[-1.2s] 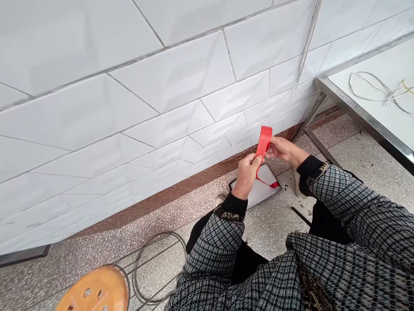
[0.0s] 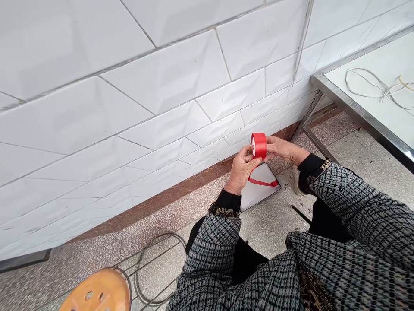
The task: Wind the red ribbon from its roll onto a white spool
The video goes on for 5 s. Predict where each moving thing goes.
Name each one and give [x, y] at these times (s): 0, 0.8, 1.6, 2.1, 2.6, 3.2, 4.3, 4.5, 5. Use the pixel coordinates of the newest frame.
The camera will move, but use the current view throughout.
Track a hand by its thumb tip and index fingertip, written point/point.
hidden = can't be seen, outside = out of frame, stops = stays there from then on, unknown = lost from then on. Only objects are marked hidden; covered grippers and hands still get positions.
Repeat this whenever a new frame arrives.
red ribbon roll on white spool: [259, 145] [261, 138] [262, 141] [259, 146] [265, 135] [262, 142] [258, 147] [261, 143] [262, 145]
left hand: [266, 158]/[256, 148] [262, 150]/[260, 160] [261, 156]/[259, 147] [265, 155]/[257, 149] [262, 150]/[262, 157] [260, 157]/[255, 143] [266, 161]/[258, 147] [266, 155]/[256, 148] [259, 153]/[257, 156]
right hand: [252, 150]/[254, 148] [259, 142]/[261, 144] [253, 142]/[257, 148] [253, 150]/[253, 147] [260, 135]/[259, 140] [256, 143]/[254, 148] [253, 149]/[251, 147] [259, 145]/[259, 142] [264, 146]/[266, 142]

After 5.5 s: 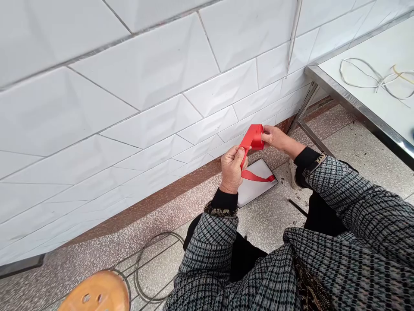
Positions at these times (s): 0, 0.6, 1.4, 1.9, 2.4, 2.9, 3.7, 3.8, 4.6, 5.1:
red ribbon roll on white spool: [256, 136] [260, 133] [259, 139] [258, 133] [259, 133] [258, 139] [259, 160] [253, 159] [245, 137] [246, 141]
left hand: [245, 145]/[248, 153] [261, 146]/[260, 157] [262, 154]/[256, 140] [257, 145]/[252, 146] [262, 147]/[262, 156] [258, 155]/[254, 160] [265, 184]/[253, 161] [261, 182]/[249, 160] [244, 154]/[242, 164] [246, 159]/[240, 156]
right hand: [255, 138]/[257, 135] [253, 132]/[250, 136] [251, 138]/[250, 146] [256, 135]/[255, 134] [251, 134]/[255, 139] [250, 141]/[249, 146] [248, 159]/[247, 169] [245, 160]/[246, 163] [243, 142]/[242, 145] [240, 142]/[238, 151]

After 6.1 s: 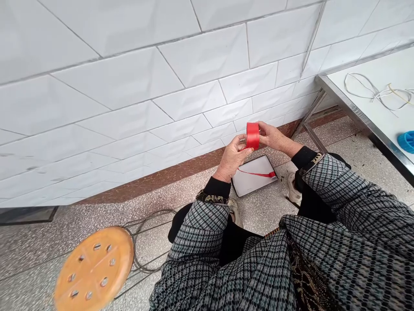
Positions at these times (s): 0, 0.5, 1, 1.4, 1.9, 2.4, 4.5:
red ribbon roll on white spool: [253, 136] [260, 123] [256, 128] [257, 133] [251, 141] [256, 134] [261, 130]
left hand: [256, 149]/[250, 138] [255, 140]/[252, 149] unknown
right hand: [250, 138]/[250, 130] [255, 123]/[255, 128] [248, 125]/[250, 136] [250, 132]/[250, 139] [247, 141]/[247, 141] unknown

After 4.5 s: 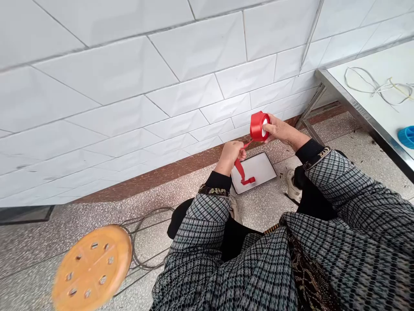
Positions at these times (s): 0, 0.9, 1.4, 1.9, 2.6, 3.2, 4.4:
red ribbon roll on white spool: [260, 126] [263, 122] [258, 132] [257, 142] [261, 136] [263, 128] [259, 126]
right hand: [260, 130]/[257, 121] [260, 123]/[257, 121] [262, 133]/[255, 119] [262, 143]/[252, 122] [265, 136]/[262, 124] [264, 129]/[264, 123] [254, 127]/[254, 130]

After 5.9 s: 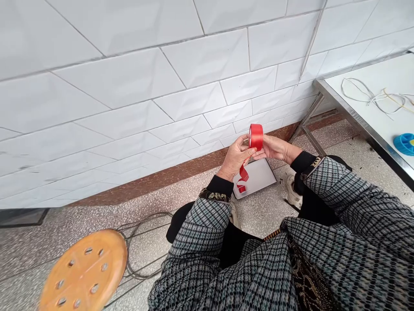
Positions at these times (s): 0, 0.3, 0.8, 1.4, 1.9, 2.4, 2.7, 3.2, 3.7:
left hand: [260, 149]/[254, 138] [260, 152]/[255, 139] [261, 155]/[255, 145] [258, 140]/[255, 150] [262, 142]/[258, 154] [265, 148]/[257, 137] [265, 149]/[255, 139] [259, 142]/[250, 141] [261, 146]/[257, 153]
right hand: [250, 136]/[248, 142] [249, 137]/[250, 142] [255, 146]/[248, 135] [259, 136]/[256, 132] [255, 136]/[253, 136] [254, 137]/[250, 136] [251, 140]/[250, 142] [255, 136]/[254, 139] [255, 134]/[255, 138]

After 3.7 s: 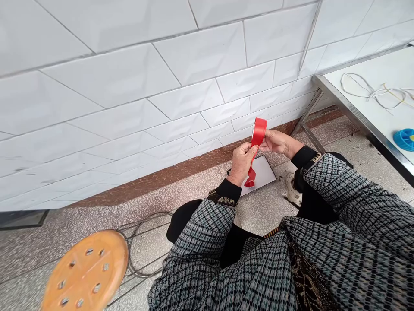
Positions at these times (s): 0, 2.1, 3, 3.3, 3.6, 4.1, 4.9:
red ribbon roll on white spool: [259, 130] [259, 131] [259, 130] [260, 132] [259, 135] [258, 140] [260, 133]
left hand: [260, 144]/[256, 151] [254, 139]/[254, 148] [258, 145]/[253, 149] [256, 148]/[255, 137] [259, 151]/[257, 139] [263, 153]/[257, 142] [259, 147]/[255, 150]
right hand: [253, 132]/[253, 136] [259, 133]/[259, 129] [251, 129]/[252, 137] [252, 133]/[253, 139] [252, 135]/[251, 141] [254, 142]/[255, 136] [253, 129]/[254, 138]

